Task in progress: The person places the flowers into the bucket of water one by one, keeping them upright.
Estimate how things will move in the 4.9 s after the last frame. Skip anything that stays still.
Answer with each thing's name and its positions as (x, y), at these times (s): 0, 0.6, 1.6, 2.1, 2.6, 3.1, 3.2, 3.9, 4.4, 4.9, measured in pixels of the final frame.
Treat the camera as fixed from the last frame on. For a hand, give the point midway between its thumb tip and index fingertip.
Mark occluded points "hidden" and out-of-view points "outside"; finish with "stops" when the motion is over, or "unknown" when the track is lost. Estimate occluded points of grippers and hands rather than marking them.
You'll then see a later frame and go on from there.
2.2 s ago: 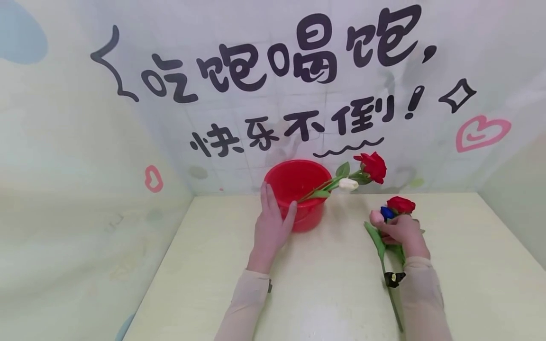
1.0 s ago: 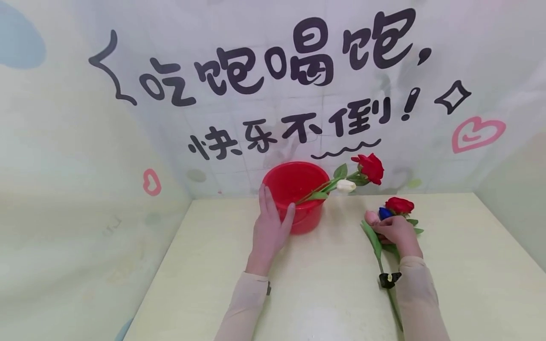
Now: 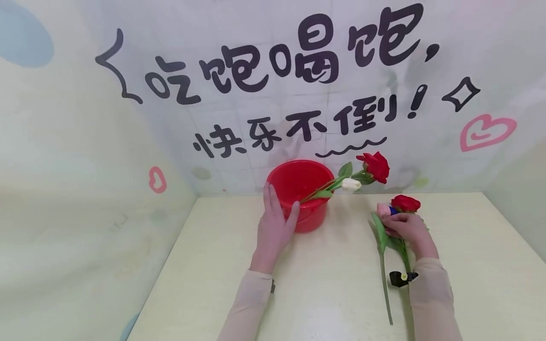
pink tulip: (381, 240) (382, 233) (386, 222) (393, 214) (398, 208) (398, 199) (400, 196) (399, 181) (392, 178) (366, 181)
right hand: (375, 220) (376, 215) (386, 199) (397, 192) (404, 184) (411, 177) (415, 175) (423, 167) (420, 171) (383, 175)

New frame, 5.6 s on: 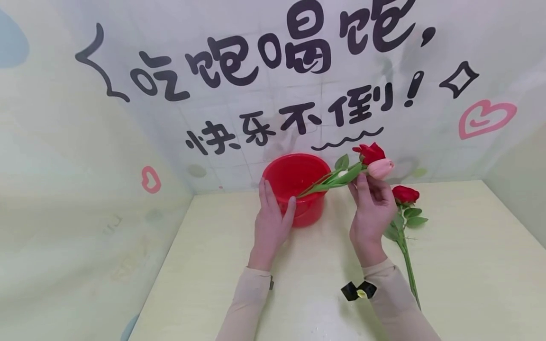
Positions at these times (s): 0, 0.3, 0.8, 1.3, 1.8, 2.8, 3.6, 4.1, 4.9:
pink tulip: (343, 179) (337, 180) (334, 181) (331, 183) (329, 183) (326, 182) (320, 185) stops
red rose: (404, 222) (404, 222) (404, 222) (404, 222) (404, 222) (404, 222) (404, 222) (404, 222) (395, 229)
right hand: (354, 173) (348, 174) (344, 177) (339, 179) (339, 179) (338, 177) (363, 179) (401, 208) (391, 211)

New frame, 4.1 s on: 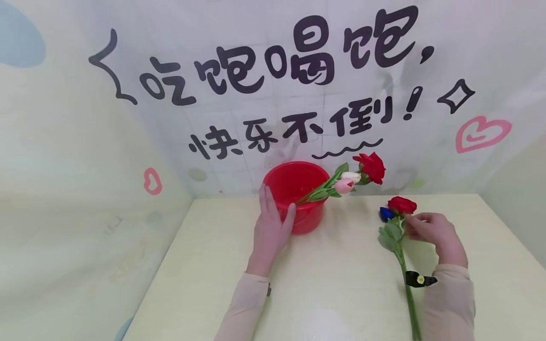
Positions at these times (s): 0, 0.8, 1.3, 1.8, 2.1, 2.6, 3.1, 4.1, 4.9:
red rose: (398, 232) (395, 233) (395, 231) (396, 232) (396, 233) (397, 232) (399, 232) (413, 217) (418, 201)
right hand: (398, 217) (389, 220) (391, 221) (393, 225) (392, 227) (395, 223) (395, 217) (406, 198) (416, 179)

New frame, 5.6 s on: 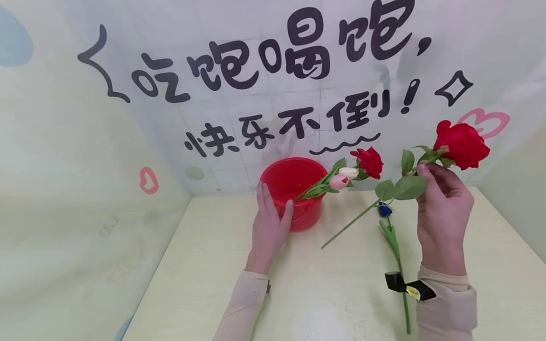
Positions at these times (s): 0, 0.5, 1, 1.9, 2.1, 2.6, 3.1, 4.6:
red rose: (409, 186) (412, 181) (414, 175) (360, 182) (357, 182) (352, 183) (340, 184) (331, 185)
right hand: (413, 163) (424, 161) (435, 162) (373, 170) (369, 171) (364, 172) (348, 177) (332, 182)

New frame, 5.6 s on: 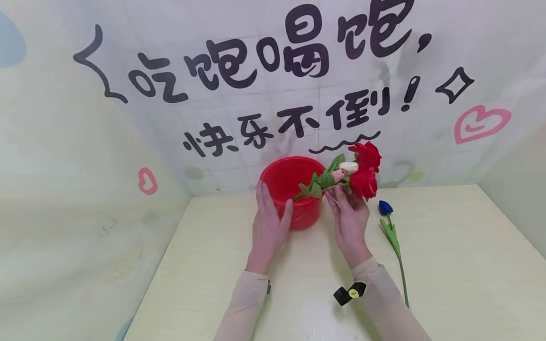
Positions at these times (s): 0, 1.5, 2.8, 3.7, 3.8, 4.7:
blue tulip: (393, 239) (393, 239) (393, 239) (397, 239) (399, 240) (403, 233)
right hand: (335, 182) (325, 193) (387, 212) (379, 219) (380, 219) (386, 208)

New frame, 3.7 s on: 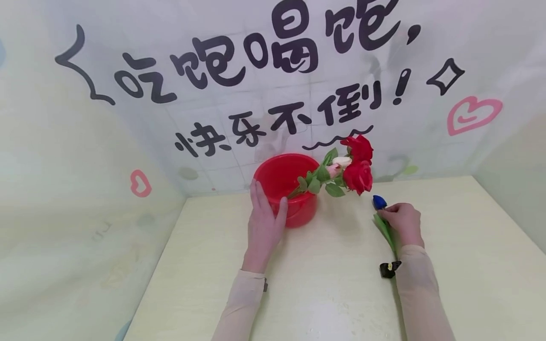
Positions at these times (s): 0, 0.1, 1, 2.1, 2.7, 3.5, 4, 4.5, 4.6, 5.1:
blue tulip: (388, 235) (389, 235) (393, 229) (390, 213) (393, 205) (404, 187) (406, 174) (385, 167) (383, 166) (358, 172)
right hand: (374, 214) (375, 214) (380, 203) (391, 183) (401, 176) (429, 161) (441, 155) (424, 157) (421, 157) (389, 161)

